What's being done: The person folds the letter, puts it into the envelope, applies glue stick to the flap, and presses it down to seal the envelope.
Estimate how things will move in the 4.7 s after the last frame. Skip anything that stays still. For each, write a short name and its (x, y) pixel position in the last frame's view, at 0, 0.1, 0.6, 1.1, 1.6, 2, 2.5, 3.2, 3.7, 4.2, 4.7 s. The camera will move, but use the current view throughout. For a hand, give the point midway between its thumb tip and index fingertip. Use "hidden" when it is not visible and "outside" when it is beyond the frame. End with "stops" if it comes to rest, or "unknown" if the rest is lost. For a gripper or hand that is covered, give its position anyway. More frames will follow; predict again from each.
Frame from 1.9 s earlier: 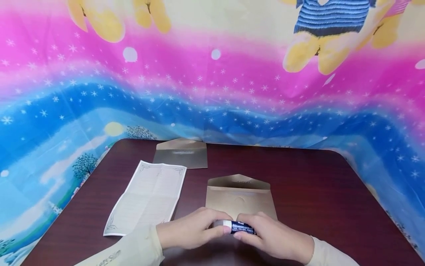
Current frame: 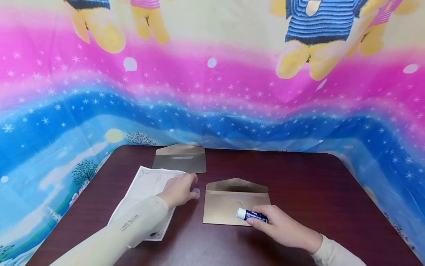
blue and white glue stick: (252, 216) (253, 214) (250, 202) (239, 202) (234, 194) (231, 193) (230, 196) (235, 198) (257, 190) (243, 184) (230, 186)
left hand: (199, 189) (200, 186) (222, 194) (238, 198) (232, 191) (230, 192) (230, 194) (234, 195) (228, 216) (226, 228) (226, 228)
right hand: (253, 224) (254, 221) (248, 207) (238, 206) (245, 202) (244, 199) (241, 205) (245, 200) (263, 183) (246, 180) (231, 183)

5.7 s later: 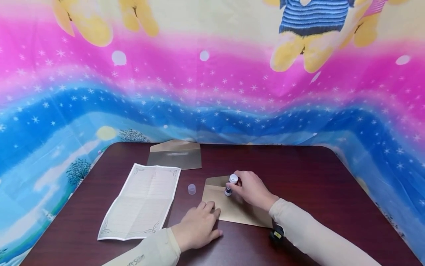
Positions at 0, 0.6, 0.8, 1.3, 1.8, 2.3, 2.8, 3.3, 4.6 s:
blue and white glue stick: (230, 185) (242, 188) (247, 190) (257, 189) (235, 184) (225, 187) (237, 188) (252, 187) (242, 183)
right hand: (232, 186) (243, 189) (248, 191) (258, 189) (237, 181) (226, 183) (239, 186) (251, 186) (249, 187)

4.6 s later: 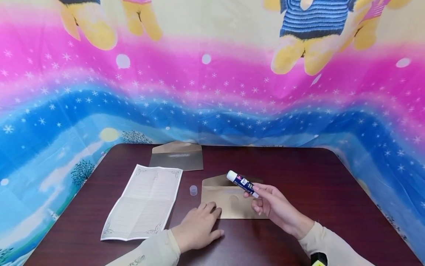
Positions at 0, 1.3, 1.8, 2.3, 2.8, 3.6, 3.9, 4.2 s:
blue and white glue stick: (243, 184) (229, 197) (230, 198) (229, 198) (240, 190) stops
left hand: (224, 222) (234, 195) (235, 196) (234, 196) (235, 192) (200, 187) (196, 193) (194, 190)
right hand: (250, 188) (236, 216) (236, 216) (236, 216) (246, 198) (250, 198) stops

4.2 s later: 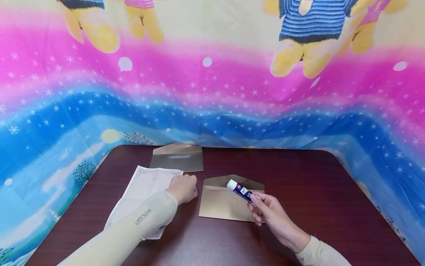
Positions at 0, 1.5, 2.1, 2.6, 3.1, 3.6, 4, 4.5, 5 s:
blue and white glue stick: (243, 191) (238, 198) (235, 208) (232, 208) (230, 214) (227, 218) (232, 216) (249, 210) (263, 200)
clear plastic glue cap: (196, 191) (216, 193) (218, 206) (216, 207) (214, 212) (215, 212) (223, 210) (240, 199) (255, 189)
left hand: (194, 191) (222, 197) (221, 211) (219, 213) (218, 217) (222, 215) (228, 212) stops
right hand: (250, 198) (244, 200) (240, 209) (236, 210) (232, 219) (226, 222) (232, 221) (246, 211) (262, 202)

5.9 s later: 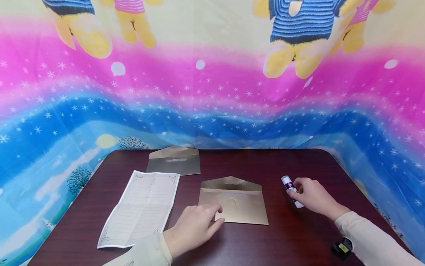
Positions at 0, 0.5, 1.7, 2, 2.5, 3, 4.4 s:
blue and white glue stick: (292, 191) (304, 193) stops
clear plastic glue cap: (286, 180) (298, 182) stops
left hand: (223, 218) (223, 220) (226, 224) (223, 218) (216, 196) (209, 190) (212, 195)
right hand: (292, 192) (304, 195) (307, 193) (308, 187) (287, 183) (265, 189) (252, 195)

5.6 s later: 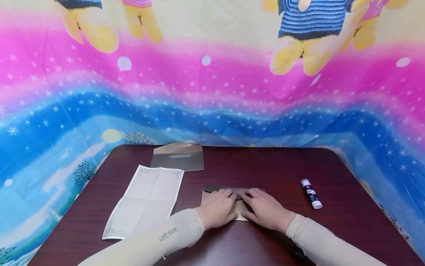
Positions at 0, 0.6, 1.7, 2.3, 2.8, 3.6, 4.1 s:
gold envelope: (236, 204) (241, 205) (234, 204) (232, 204) (233, 204) (226, 204) (227, 204)
left hand: (237, 208) (246, 206) (228, 206) (218, 204) (223, 205) stops
right hand: (244, 204) (244, 204) (244, 204) (243, 205) (243, 205) (222, 206) (225, 207)

